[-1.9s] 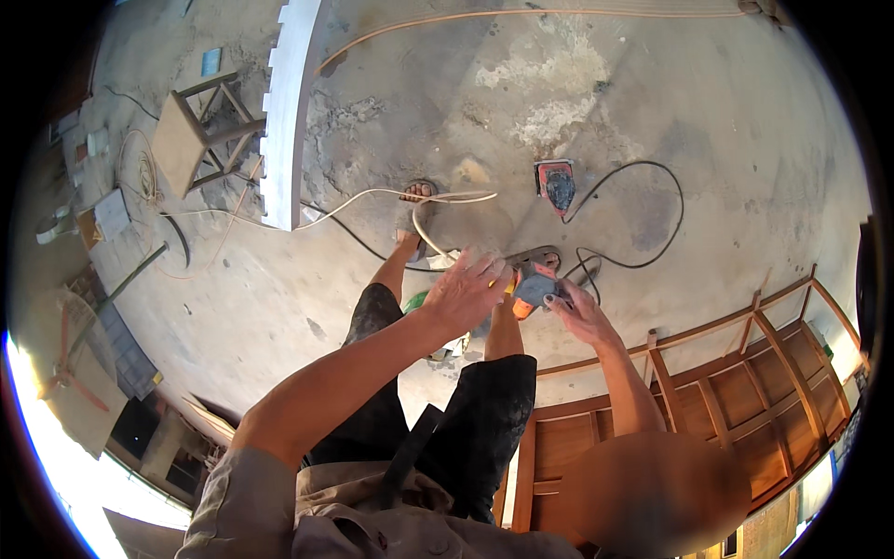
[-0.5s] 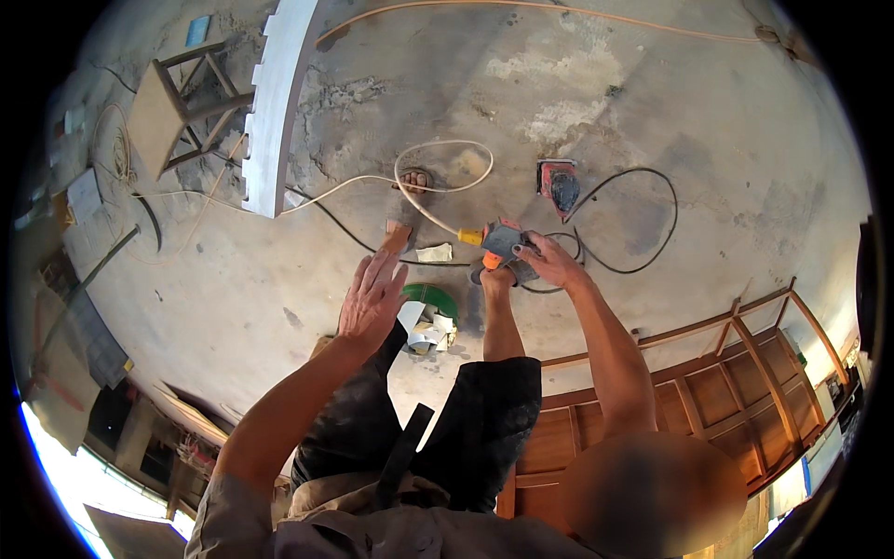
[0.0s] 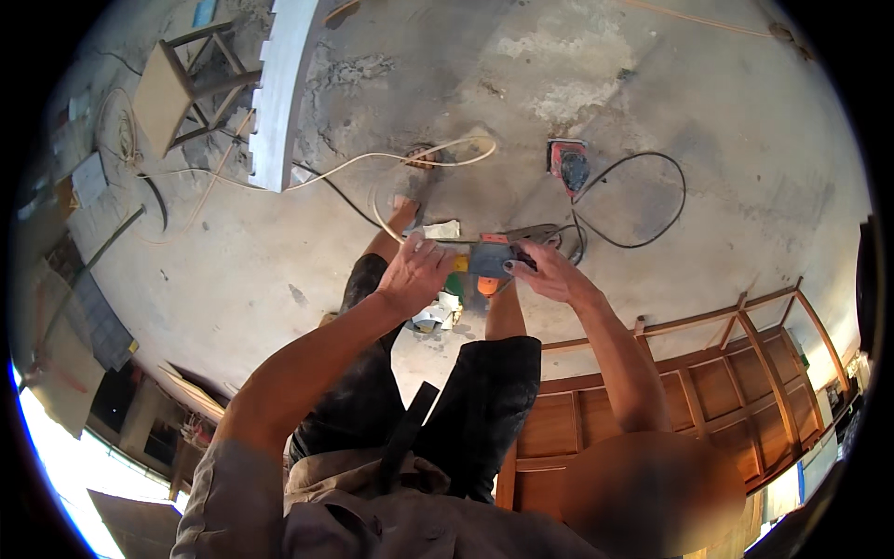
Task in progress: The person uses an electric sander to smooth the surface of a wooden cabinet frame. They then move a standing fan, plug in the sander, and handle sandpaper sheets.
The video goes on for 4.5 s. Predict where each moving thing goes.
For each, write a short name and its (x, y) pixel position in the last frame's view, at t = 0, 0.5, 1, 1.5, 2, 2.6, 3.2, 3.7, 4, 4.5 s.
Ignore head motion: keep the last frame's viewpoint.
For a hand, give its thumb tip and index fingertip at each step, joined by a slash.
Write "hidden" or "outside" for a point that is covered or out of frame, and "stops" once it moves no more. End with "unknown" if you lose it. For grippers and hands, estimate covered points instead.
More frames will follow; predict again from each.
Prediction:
grey and orange extension socket block: (489, 259) (513, 265) (526, 250) (520, 244) (522, 247) (514, 238) (509, 236) (523, 254) (525, 253) (528, 281)
yellow plug with white cord: (458, 263) (486, 266) (497, 249) (492, 244) (490, 244) (478, 248) (479, 252) (493, 268) (494, 269) (487, 294)
black sander plug and cord: (522, 256) hidden hidden hidden hidden (554, 235) (552, 237) (561, 254) (560, 256) (567, 285)
left hand: (446, 271)/(454, 253) (471, 270)/(469, 258) (480, 252)/(482, 240) (473, 249)/(477, 232) (473, 250)/(481, 231) (469, 260)/(468, 246) (476, 262)/(461, 257) (487, 279)/(484, 263) (487, 283)/(486, 264) (472, 307)/(484, 281)
right hand: (515, 267)/(517, 251) (532, 272)/(526, 254) (547, 258)/(541, 243) (542, 253)/(539, 243) (542, 255)/(543, 239) (573, 253)/(579, 240) (573, 276)/(569, 273) (550, 263)/(535, 273) (540, 264)/(526, 272) (527, 298)/(527, 274)

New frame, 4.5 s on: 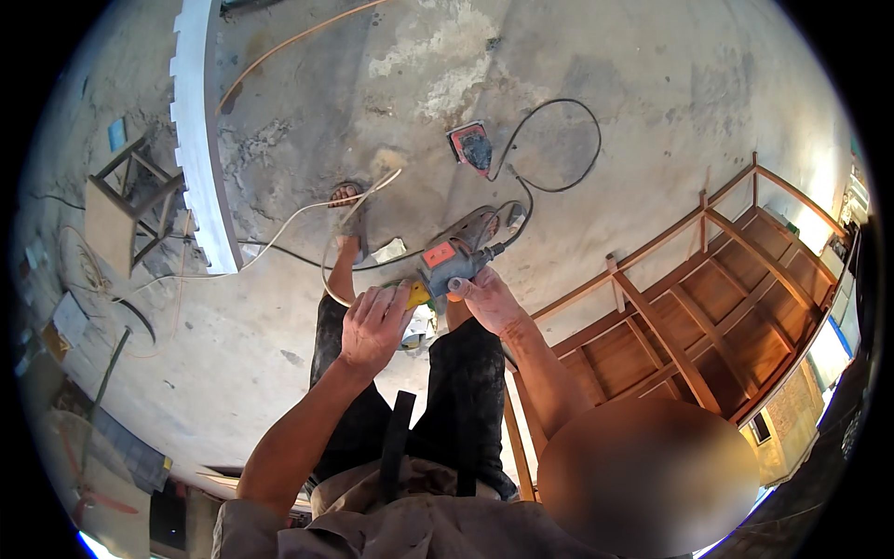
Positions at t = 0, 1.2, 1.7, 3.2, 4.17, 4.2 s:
grey and orange extension socket block: (448, 267) (471, 299) (470, 304) (469, 325) (445, 258) (439, 251)
yellow plug with white cord: (416, 293) (425, 293) (423, 298) (424, 323) (422, 253) (416, 241)
black sander plug and cord: (486, 254) (498, 265) (498, 269) (499, 287) (484, 236) (479, 227)
left hand: (410, 309)/(407, 284) (420, 306)/(418, 294) (416, 315)/(414, 303) (417, 328)/(409, 322) (406, 267)/(415, 242) (402, 258)/(409, 231)
right hand: (453, 282)/(449, 261) (477, 312)/(473, 292) (478, 315)/(474, 295) (478, 340)/(473, 309) (456, 269)/(460, 250) (453, 257)/(458, 241)

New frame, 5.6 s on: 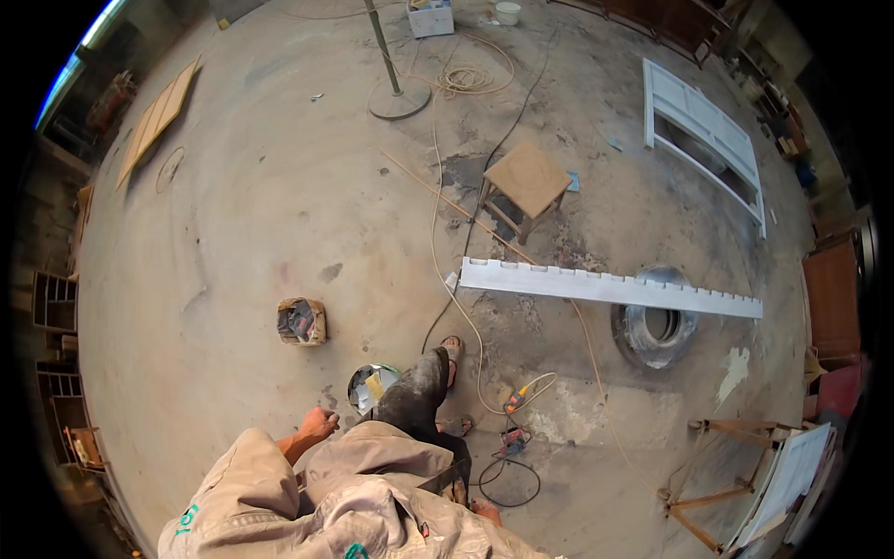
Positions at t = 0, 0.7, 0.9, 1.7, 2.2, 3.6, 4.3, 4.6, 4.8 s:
small yellow lighter: hidden (462, 313) (426, 256) (333, 108) hidden hidden outside stops
left hand: (335, 415)/(337, 424) (101, 109)/(144, 72) (97, 92)/(143, 50) (221, 226)/(224, 229) (221, 57)/(223, 58) (385, 5)/(384, 7) (444, 9)/(441, 10) stops
right hand: (473, 502)/(472, 499) (461, 305)/(466, 310) (454, 272)/(461, 279) (332, 104)/(335, 110) (289, 136)/(295, 139) (318, 40)/(318, 44) outside outside outside

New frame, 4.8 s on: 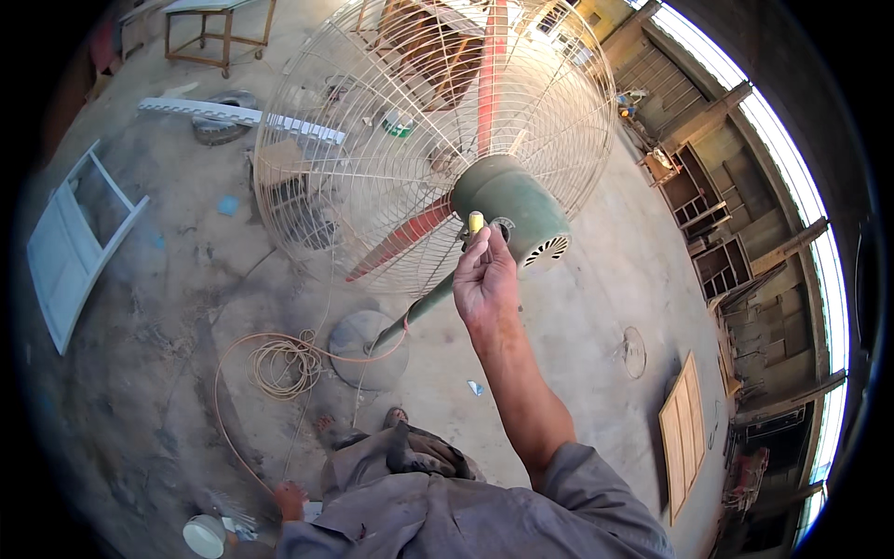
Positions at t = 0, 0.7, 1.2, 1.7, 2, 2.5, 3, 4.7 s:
small yellow lighter: (475, 222) (472, 235) (468, 222) (477, 207) (484, 205) (492, 202) (483, 201) (531, 378)
left hand: (287, 479)/(292, 480) (279, 476)/(284, 476) (282, 476)/(287, 479) (290, 483)/(295, 484) (291, 479)/(295, 480) (294, 483)/(297, 483) (289, 478)/(294, 479) (362, 451)/(365, 456)
right hand: (499, 225)/(482, 221) (491, 227)/(473, 227) (504, 226)/(474, 220) (507, 227)/(481, 210) (507, 224)/(489, 208) (509, 225)/(495, 205) (507, 229)/(489, 205) (532, 382)/(524, 376)

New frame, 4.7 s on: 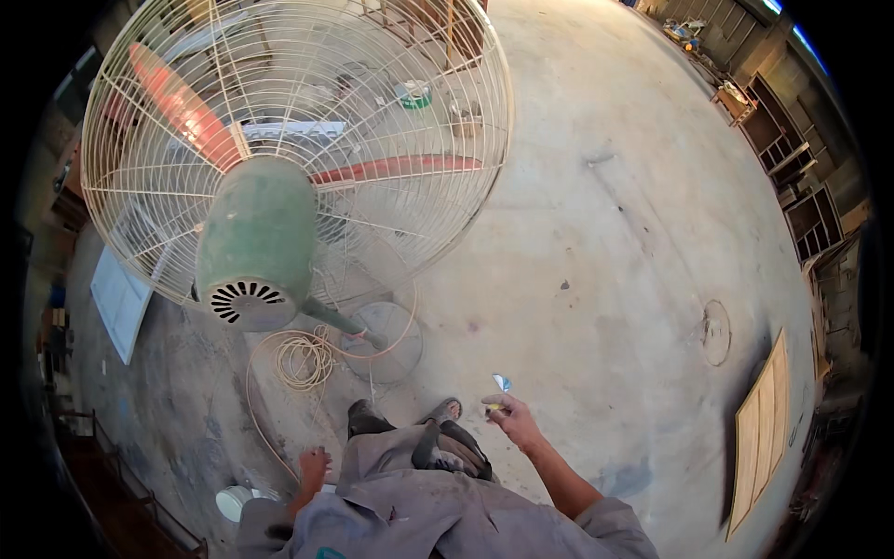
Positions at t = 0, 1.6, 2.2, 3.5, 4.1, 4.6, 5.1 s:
grey and orange extension socket block: hidden (341, 91) (341, 91) (341, 91) (341, 91) (340, 95) (337, 63)
yellow plug with white cord: hidden (335, 94) (335, 94) (335, 94) (335, 94) (335, 98) (331, 65)
black sander plug and cord: hidden hidden hidden (331, 56) (334, 71) (336, 76) (328, 43)
small yellow lighter: (493, 407) (543, 126) hidden hidden hidden hidden hidden
left hand: (322, 449)/(325, 454) (504, 286)/(502, 289) (382, 41)/(379, 44) (342, 65)/(338, 69) (337, 86)/(334, 91) (337, 86)/(335, 90) (339, 82)/(331, 79)
right hand: (490, 412)/(484, 403) (542, 119)/(540, 124) (536, 137)/(537, 141) (384, 69)/(387, 73) (352, 91)/(356, 92) (350, 96)/(352, 97) (346, 63)/(347, 66)

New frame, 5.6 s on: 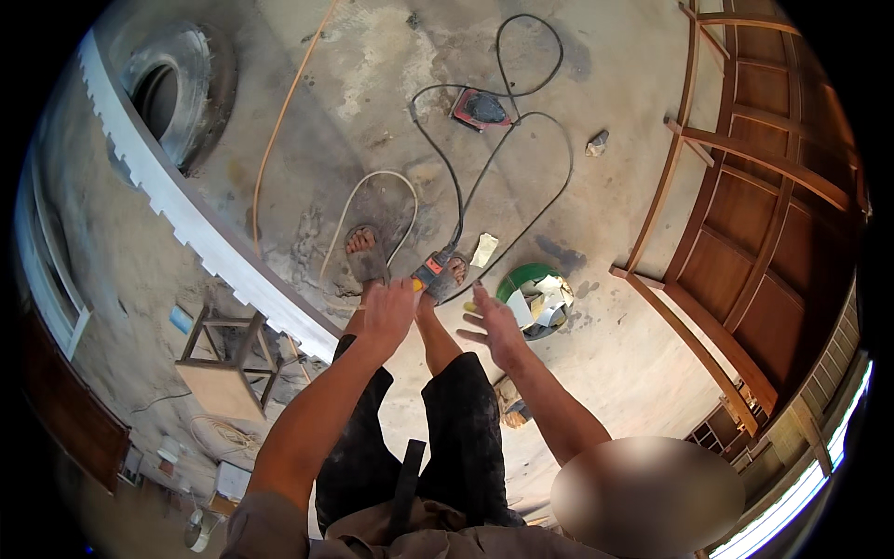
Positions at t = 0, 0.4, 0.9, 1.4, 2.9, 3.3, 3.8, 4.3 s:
grey and orange extension socket block: (433, 270) (439, 288) (488, 235) (456, 251) (447, 205) stops
yellow plug with white cord: (416, 284) (420, 299) (393, 311) (268, 245) hidden hidden hidden hidden
black sander plug and cord: (451, 246) (471, 285) (515, 238) (493, 250) (441, 191) stops
yellow-backed sandpaper sheet: (530, 311) (530, 311) (530, 311) (530, 311) (530, 311) (530, 311) (543, 313) (562, 310)
left hand: (415, 296)/(405, 287) (417, 308)/(412, 296) (386, 322)/(380, 318) (279, 269)/(263, 246) (709, 557)/outside (636, 480)/(616, 472) (405, 348)/(415, 330) (408, 339)/(422, 322)
right hand: (478, 285)/(473, 296) (438, 268)/(425, 289) (497, 221)/(488, 229) (462, 239)/(456, 248) (476, 379)/(468, 376) (493, 345)/(494, 336) (512, 327)/(514, 325) (533, 325)/(530, 322)

